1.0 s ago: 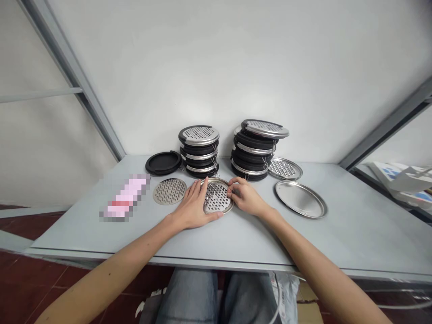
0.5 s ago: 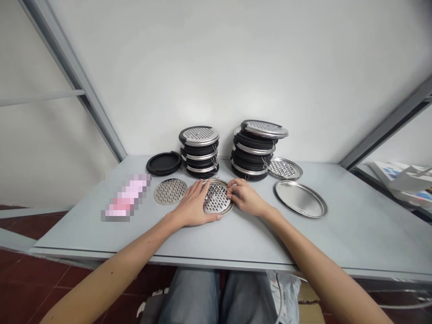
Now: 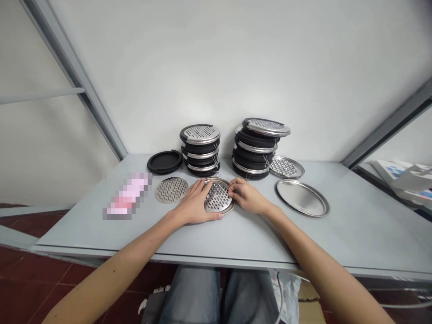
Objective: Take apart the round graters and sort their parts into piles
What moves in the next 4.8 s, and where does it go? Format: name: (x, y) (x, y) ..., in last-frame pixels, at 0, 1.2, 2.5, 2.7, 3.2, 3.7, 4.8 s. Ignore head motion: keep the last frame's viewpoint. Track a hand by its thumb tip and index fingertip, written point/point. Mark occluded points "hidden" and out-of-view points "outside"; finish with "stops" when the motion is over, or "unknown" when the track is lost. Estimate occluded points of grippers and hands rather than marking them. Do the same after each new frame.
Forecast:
flat perforated steel disc: (217, 196) (217, 194) (221, 183) stops
left hand: (221, 218)/(213, 180) (221, 213)/(213, 178) (220, 204)/(209, 168) (218, 202)/(209, 168) (219, 204)/(212, 170) stops
right hand: (230, 193)/(230, 197) (232, 191)/(232, 195) (238, 183)/(237, 185) (235, 184)/(234, 181) (239, 177)/(236, 170) (240, 176)/(235, 171) (238, 178)/(234, 176)

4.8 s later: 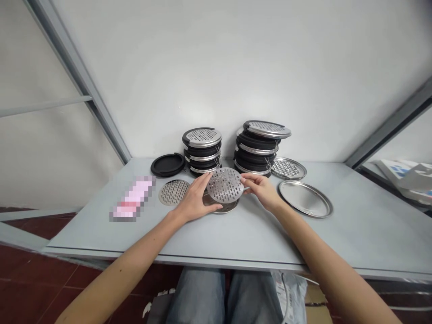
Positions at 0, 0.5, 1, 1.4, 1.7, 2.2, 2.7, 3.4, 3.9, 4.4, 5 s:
flat perforated steel disc: (225, 185) (220, 189) (206, 183) (176, 189) (175, 188) (175, 190) (172, 191) stops
round steel tray: (220, 203) (220, 203) (220, 203) (220, 203) (220, 203) (220, 203) (227, 194) (234, 199) (271, 193) (312, 195) (306, 197)
left hand: (221, 207)/(215, 173) (222, 212)/(213, 172) (212, 198)/(197, 165) (182, 198)/(166, 173) (185, 196)/(167, 174) (186, 197)/(172, 177) (218, 220)/(225, 192) (216, 212)/(214, 175) (207, 189)/(210, 174) (211, 193)/(215, 187) (211, 193)/(214, 190)
right hand: (240, 179)/(236, 178) (232, 185)/(230, 183) (237, 183)/(234, 182) (243, 185)/(237, 184) (243, 185)/(237, 184) (242, 185)/(236, 185) (238, 190)/(235, 185) (245, 181)/(244, 172) (293, 183)/(289, 178) (337, 194)/(337, 191) (328, 196)/(324, 195)

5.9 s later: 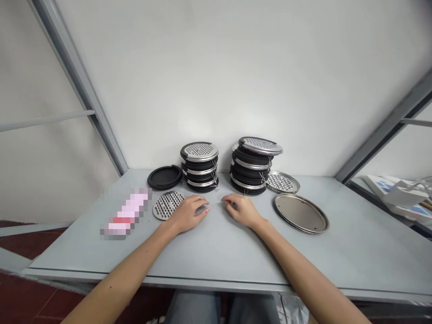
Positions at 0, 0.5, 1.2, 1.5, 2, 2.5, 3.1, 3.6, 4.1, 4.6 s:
black round holder with hook: (199, 158) (199, 158) (199, 158) (199, 158) (199, 158) (199, 158) (199, 158) (202, 161) (209, 156) (225, 214)
perforated steel grater lid: (199, 150) (199, 150) (199, 150) (199, 150) (199, 150) (199, 150) (199, 150) (202, 152) (210, 148) (227, 209)
left hand: (208, 210)/(211, 206) (207, 208)/(211, 205) (207, 207)/(211, 204) (207, 207)/(210, 205) (207, 207)/(210, 204) (207, 208)/(211, 205) (202, 164)/(198, 142) (199, 166)/(202, 153) (197, 166)/(205, 151) (213, 222)/(223, 209)
right hand: (227, 204)/(221, 203) (229, 202)/(225, 203) (229, 202)/(225, 204) (229, 202)/(225, 204) (229, 202)/(225, 203) (230, 204)/(226, 204) (231, 204)/(227, 203) (251, 184)/(247, 183) (243, 189)/(240, 190) (250, 180)/(236, 188)

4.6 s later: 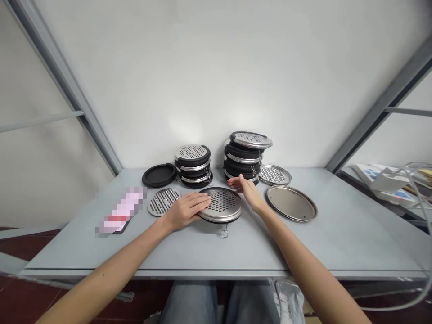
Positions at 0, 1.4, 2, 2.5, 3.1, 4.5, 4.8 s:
black round holder with hook: (217, 208) (207, 201) (206, 200) (205, 201) (205, 201) (204, 215) (161, 195)
perforated steel grater lid: (219, 203) (211, 196) (212, 196) (212, 198) (213, 198) (224, 189) (222, 195)
left hand: (205, 216)/(214, 203) (200, 209)/(204, 193) (200, 208)/(203, 194) (200, 208)/(202, 195) (200, 209)/(201, 196) (191, 227)/(195, 214) (147, 207)/(152, 199)
right hand: (240, 174)/(228, 182) (217, 208)/(211, 196) (219, 206)/(213, 195) (220, 205)/(214, 195) (220, 204)/(214, 195) (236, 188)/(230, 184) (228, 196)/(224, 192)

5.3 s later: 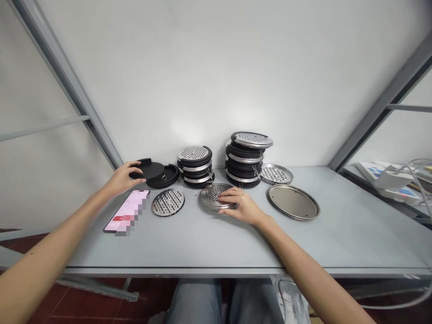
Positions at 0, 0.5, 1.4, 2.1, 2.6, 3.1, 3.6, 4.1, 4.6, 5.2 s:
black round holder with hook: (146, 170) (152, 174) (160, 172) (163, 173) stops
left hand: (148, 179)/(143, 176) (149, 185)/(145, 182) (165, 171)/(146, 162) (176, 174)/(158, 163) (177, 176)/(161, 164) unknown
right hand: (220, 213)/(216, 201) (219, 216)/(217, 203) (220, 218)/(217, 205) (220, 217)/(217, 205) (219, 218)/(217, 205) (221, 219)/(217, 207) (214, 213)/(211, 206) (215, 211)/(211, 207) (166, 199)/(169, 183) (155, 198)/(167, 182)

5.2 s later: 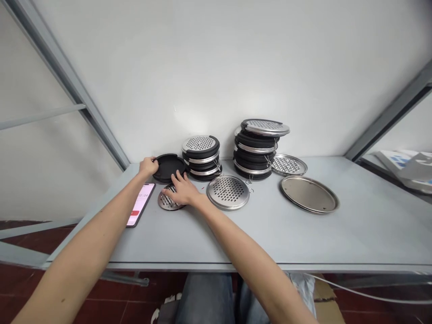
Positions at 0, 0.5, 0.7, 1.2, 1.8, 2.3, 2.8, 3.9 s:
left hand: (157, 162)/(156, 159) (170, 158)/(171, 154) (224, 198)/(224, 181) (228, 212)/(224, 185) (224, 198)/(222, 181) (225, 202)/(213, 173) (226, 203)/(214, 172) (228, 213)/(208, 170)
right hand: (160, 192)/(172, 175) (206, 174)/(200, 172) (238, 178)/(234, 175) (233, 193)/(232, 177) (233, 208)/(228, 180) (236, 206)/(229, 183) (235, 204)/(228, 182) (239, 195)/(232, 179)

